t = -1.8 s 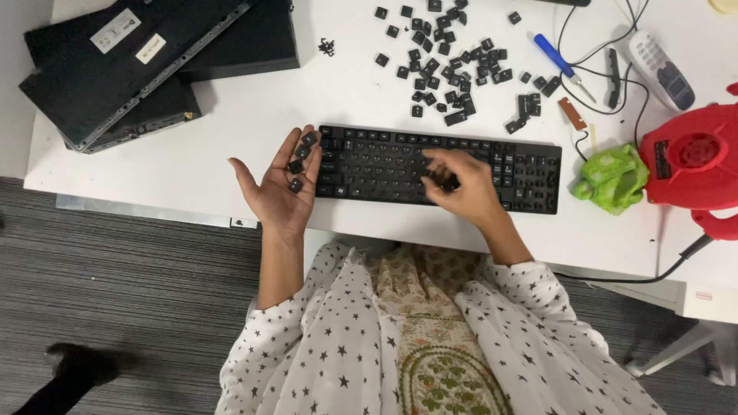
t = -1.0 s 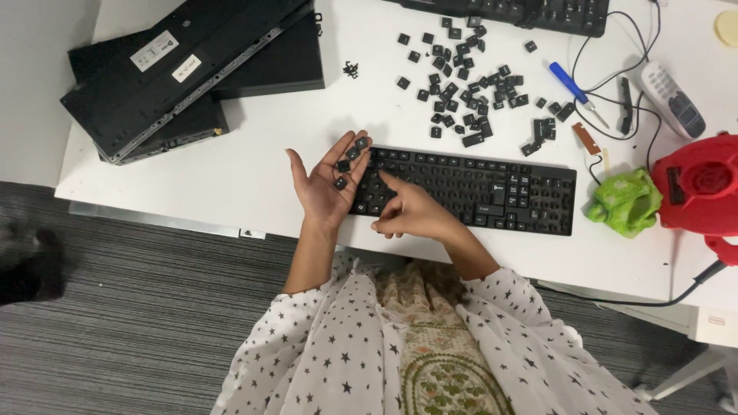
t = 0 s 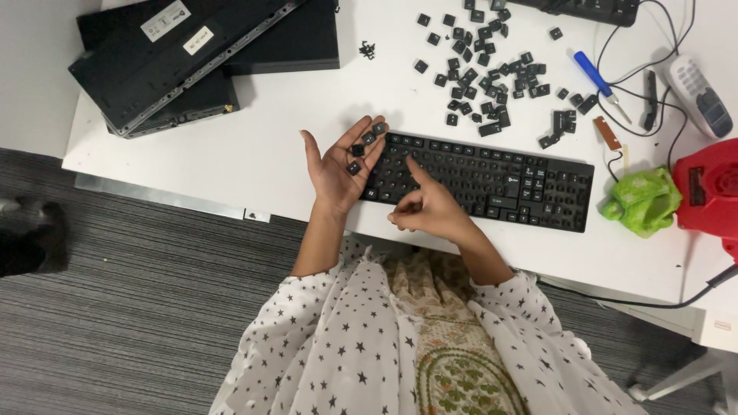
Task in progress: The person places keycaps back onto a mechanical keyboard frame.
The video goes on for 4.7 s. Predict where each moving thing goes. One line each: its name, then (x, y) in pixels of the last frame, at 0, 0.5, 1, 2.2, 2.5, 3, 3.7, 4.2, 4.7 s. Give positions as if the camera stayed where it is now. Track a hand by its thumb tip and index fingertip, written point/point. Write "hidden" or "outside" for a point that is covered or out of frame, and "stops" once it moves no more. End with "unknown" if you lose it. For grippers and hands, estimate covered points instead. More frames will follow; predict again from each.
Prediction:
handful of black keycaps: (361, 148) (368, 152) (386, 178) (354, 156) (354, 157) (356, 158) (372, 172) (374, 168) (363, 166)
black keycap: (368, 138) (377, 141) (399, 165) (415, 144) (413, 152) (411, 151) hidden hidden hidden
black keycap: (378, 128) (389, 133) hidden (372, 130) (372, 131) (375, 133) (399, 151) (417, 142) (443, 141)
left hand: (300, 132)/(371, 120) (305, 129)/(382, 123) (337, 140)/(409, 146) (304, 133)/(367, 121) (304, 134)/(367, 122) (307, 133)/(371, 124) (335, 133)/(395, 140) (334, 127)/(400, 133) (316, 133)/(383, 129)
right hand: (392, 218)/(411, 159) (428, 180)/(411, 159) (403, 175)/(401, 160) (417, 151)/(418, 135) (412, 157)/(413, 146) (410, 154)/(413, 150) (404, 162)/(404, 142) (423, 147)/(421, 139) (444, 150)/(448, 134)

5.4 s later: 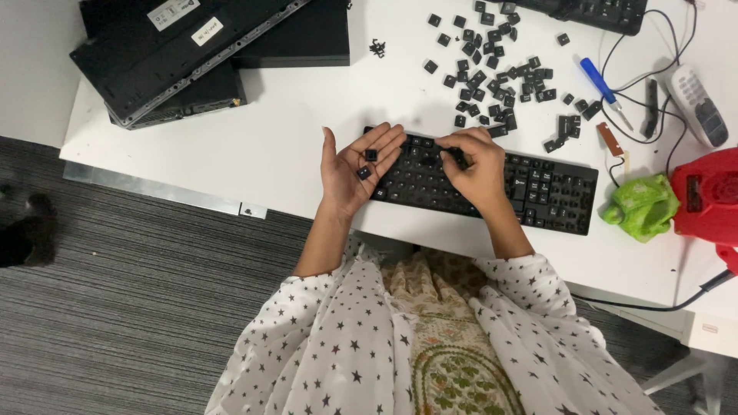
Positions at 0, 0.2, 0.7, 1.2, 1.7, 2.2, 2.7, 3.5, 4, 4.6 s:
black keycap: (439, 146) (430, 162) (417, 152) (428, 159) (427, 157) (423, 157) (422, 156) hidden hidden hidden
right hand: (445, 155)/(439, 141) (428, 169)/(436, 154) (425, 161)/(414, 149) (429, 164)/(428, 153) (427, 163)/(429, 149) (422, 158)/(424, 150) (430, 161)/(423, 154) (436, 166)/(424, 157) (428, 163)/(424, 160) (499, 168)/(495, 154)

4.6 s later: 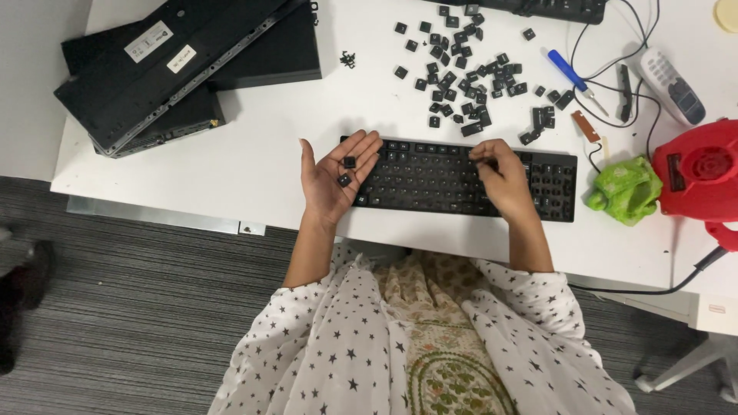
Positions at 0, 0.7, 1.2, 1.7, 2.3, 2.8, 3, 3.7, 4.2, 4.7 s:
handful of black keycaps: (347, 171) (348, 174) (346, 171) (343, 171) (339, 167) (325, 156) (326, 158) (325, 155) (328, 159) (418, 174)
black keycap: hidden (471, 111) (471, 111) (471, 111) (472, 115) (427, 133) (390, 138) (382, 133) (386, 142) hidden
left hand: (300, 141)/(365, 134) (302, 143)/(366, 137) (300, 140)/(363, 135) (299, 140)/(359, 134) (294, 137)/(355, 129) (264, 143)/(332, 115) (267, 143)/(333, 117) (267, 139)/(333, 114) (270, 139)/(337, 116) (366, 138)/(439, 134)
right hand: (481, 166)/(476, 153) (486, 178)/(483, 170) (488, 174)/(485, 169) (477, 119)/(482, 104) (478, 116)/(476, 107) (432, 132)/(428, 125) (393, 139)/(390, 133) (386, 138)/(384, 129) (392, 153)/(391, 146) (566, 204)/(572, 191)

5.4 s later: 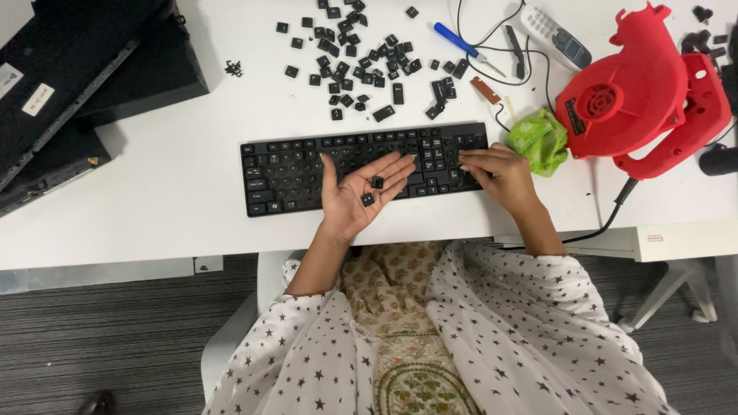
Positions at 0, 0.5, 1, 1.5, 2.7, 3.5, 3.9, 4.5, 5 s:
black keycap: hidden hidden hidden hidden (436, 156) (492, 137) (476, 155) (423, 173) (423, 175)
right hand: (464, 168)/(462, 158) (456, 167)/(452, 158) (466, 173)/(453, 166) (468, 178)/(455, 171) (435, 165)/(437, 150) (499, 140)/(500, 130) (479, 155)/(488, 137) (420, 182)/(431, 153) (419, 183)/(427, 157)

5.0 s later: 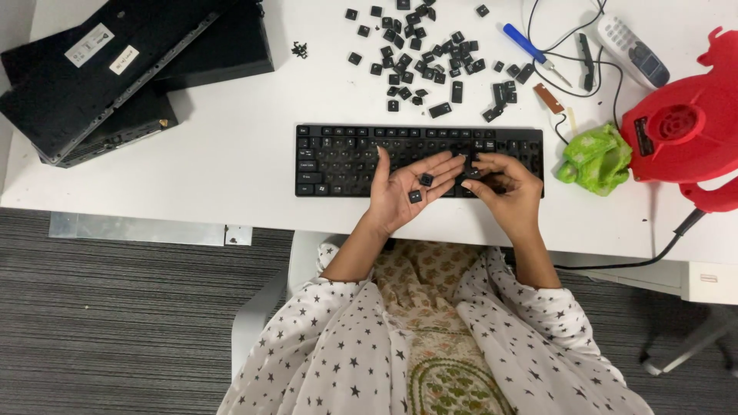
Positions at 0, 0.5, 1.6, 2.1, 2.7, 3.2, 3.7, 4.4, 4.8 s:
handful of black keycaps: (421, 188) (421, 188) (418, 185) (425, 189) (425, 187) (371, 191) hidden hidden hidden
black keycap: (472, 173) (504, 159) (498, 162) (499, 166) (503, 158) hidden hidden hidden hidden
left hand: (375, 146)/(451, 154) (376, 146)/(451, 155) (373, 142)/(449, 149) (385, 146)/(457, 156) (388, 144)/(458, 154) (369, 156)/(394, 155) (287, 143)/(311, 157) (313, 143)/(328, 156) (316, 145)/(327, 155)
right hand: (467, 180)/(480, 155) (499, 168)/(512, 148) (495, 171)/(506, 157) (498, 164)/(517, 167) (503, 155)/(510, 166) (460, 126)/(452, 132) (345, 154)/(350, 132) (348, 147)/(356, 127) (360, 145)/(351, 134)

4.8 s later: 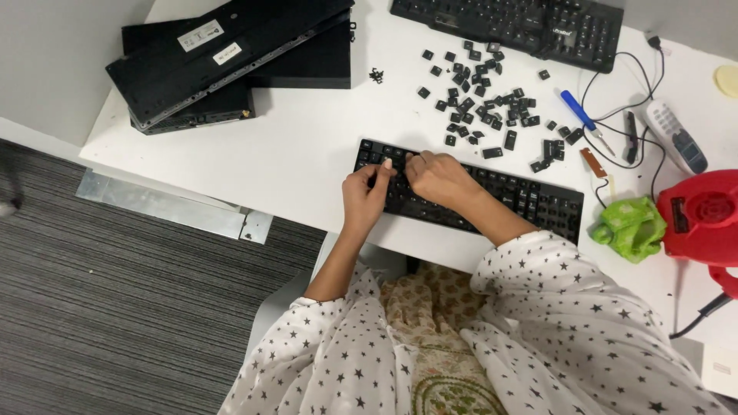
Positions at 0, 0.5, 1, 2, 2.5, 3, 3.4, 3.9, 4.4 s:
left hand: (388, 161)/(393, 172) (392, 161)/(395, 171) (394, 164)/(398, 173) (505, 252)/(513, 238) (500, 257)/(513, 243) stops
right hand: (422, 171)/(416, 159) (422, 171)/(417, 156) (418, 168)/(419, 161) (557, 236)/(562, 230) (561, 245)/(558, 232) (551, 251)/(555, 235) (553, 233)/(551, 223) (558, 227)/(566, 211) (561, 234)/(564, 221)

